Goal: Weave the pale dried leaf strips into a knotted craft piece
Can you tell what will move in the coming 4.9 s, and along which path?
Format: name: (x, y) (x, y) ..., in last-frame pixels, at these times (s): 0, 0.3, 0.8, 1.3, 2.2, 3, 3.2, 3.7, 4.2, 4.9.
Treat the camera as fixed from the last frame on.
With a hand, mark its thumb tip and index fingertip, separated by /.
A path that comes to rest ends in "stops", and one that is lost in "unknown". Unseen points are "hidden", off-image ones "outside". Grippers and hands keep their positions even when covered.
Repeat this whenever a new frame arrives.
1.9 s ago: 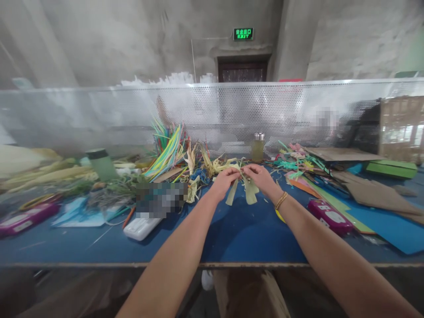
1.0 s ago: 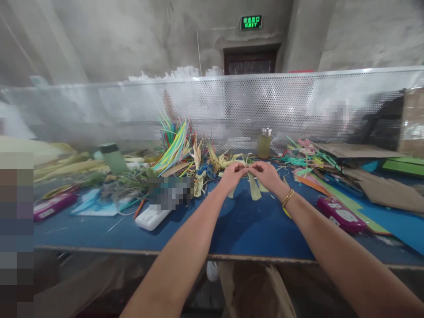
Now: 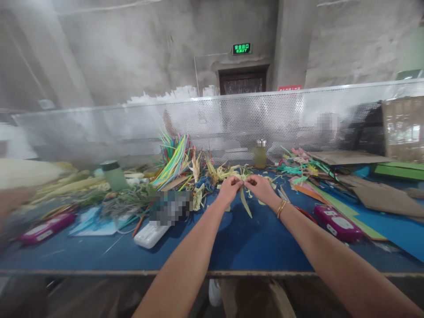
right hand: (245, 184)/(246, 187) (245, 184)/(246, 187) (245, 184)/(245, 187) (245, 184)/(245, 189) (244, 181)/(245, 183) (244, 181)/(246, 185) (247, 179)/(243, 179) (244, 184)/(242, 185) stops

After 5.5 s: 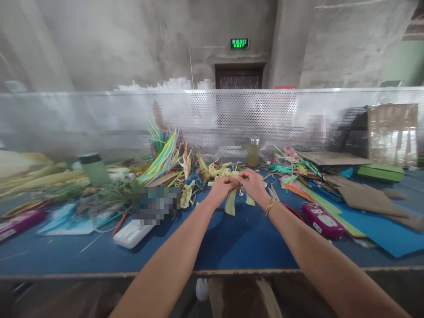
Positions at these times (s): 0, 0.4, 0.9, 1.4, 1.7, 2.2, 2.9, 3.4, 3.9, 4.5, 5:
left hand: (238, 184)/(237, 187) (230, 174)/(231, 175) (231, 178)/(230, 177) (231, 179)/(231, 177) (233, 179)/(234, 178) (230, 179)/(229, 177) (233, 179)/(231, 178) (235, 178)/(233, 178) (235, 177)/(234, 174) (234, 175)/(232, 174) (230, 173)/(226, 172)

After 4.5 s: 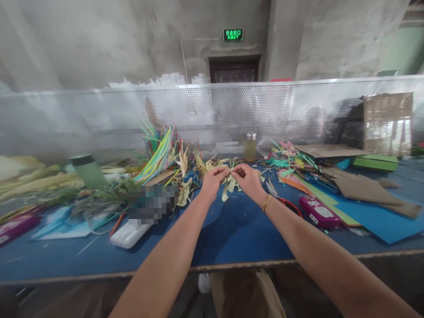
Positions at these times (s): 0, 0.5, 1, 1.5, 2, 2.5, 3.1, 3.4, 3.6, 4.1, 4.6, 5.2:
pale dried leaf strip weaving: (231, 175) (228, 173) (227, 175) (233, 174) (233, 174) (230, 173) (223, 172) (220, 172) (225, 174) (225, 176) stops
left hand: (231, 172)/(229, 171) (226, 170)/(223, 169) (228, 172)/(224, 171) (233, 174)/(232, 173) (230, 173)/(228, 171) (228, 174)/(225, 171) (221, 168)/(216, 168) (221, 170)/(215, 170) (225, 172)/(218, 171) (228, 177)/(226, 176) (228, 179)/(227, 177) (225, 187)/(223, 181)
right hand: (233, 174)/(234, 174) (233, 174)/(232, 173) (230, 176)/(228, 179) (233, 172)/(235, 173) (232, 171)/(233, 171) (232, 177)/(234, 177) (230, 177)/(228, 173) (232, 174)/(227, 163) (233, 173)/(229, 168) (228, 179)/(226, 179) (230, 177)/(232, 179) (228, 189)/(230, 187)

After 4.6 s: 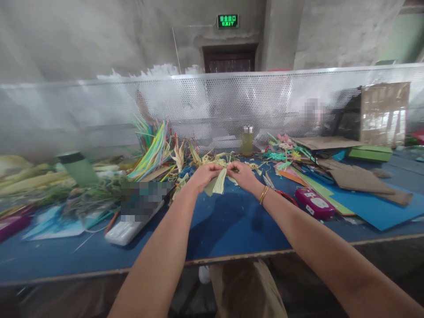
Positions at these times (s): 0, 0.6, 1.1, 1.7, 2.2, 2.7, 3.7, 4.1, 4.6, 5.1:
pale dried leaf strip weaving: (224, 170) (222, 172) (235, 166) (231, 167) (228, 166) (225, 164) (224, 166) (221, 170) (222, 167) (226, 168)
left hand: (225, 173)/(224, 171) (222, 182)/(220, 175) (228, 169)/(227, 172) (228, 171)/(230, 170) (230, 166)/(226, 163) (225, 164)/(223, 161) (222, 166)/(219, 164) (222, 168)/(222, 164) (225, 168)/(223, 163) (229, 169)/(225, 167)
right hand: (226, 171)/(228, 173) (225, 183)/(227, 181) (235, 164)/(239, 165) (229, 166)/(234, 169) (227, 166)/(230, 168) (225, 166)/(228, 168) (238, 160)/(232, 158) (223, 175)/(219, 178) (229, 163)/(226, 167) (229, 168)/(229, 169)

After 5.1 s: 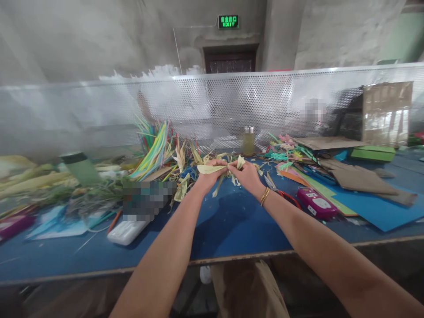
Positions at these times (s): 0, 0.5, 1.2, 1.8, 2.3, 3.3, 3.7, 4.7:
right hand: (230, 168)/(230, 169) (230, 170)/(231, 173) (231, 165)/(233, 162) (230, 164)/(227, 159) (227, 164)/(230, 165) (231, 174)/(231, 176) (230, 170)/(231, 173) (233, 169)/(235, 172)

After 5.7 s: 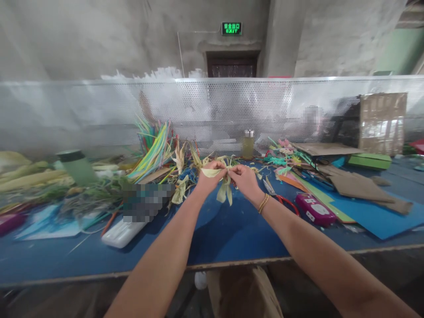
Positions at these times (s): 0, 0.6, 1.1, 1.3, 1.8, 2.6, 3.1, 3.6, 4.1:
left hand: (226, 171)/(225, 171) (232, 175)/(230, 175) (235, 180)/(231, 181) (233, 175)/(230, 177) (234, 175)/(231, 179) (230, 179)/(229, 175) (232, 181)/(229, 177) (230, 180)/(231, 176) (230, 173)/(230, 172)
right hand: (228, 173)/(229, 176) (230, 171)/(233, 174) (231, 175)/(235, 179) (233, 175)/(234, 178) (232, 178)/(236, 180) (232, 175)/(237, 178) (231, 177)/(235, 178) (248, 157)/(252, 162) (233, 170)/(230, 168)

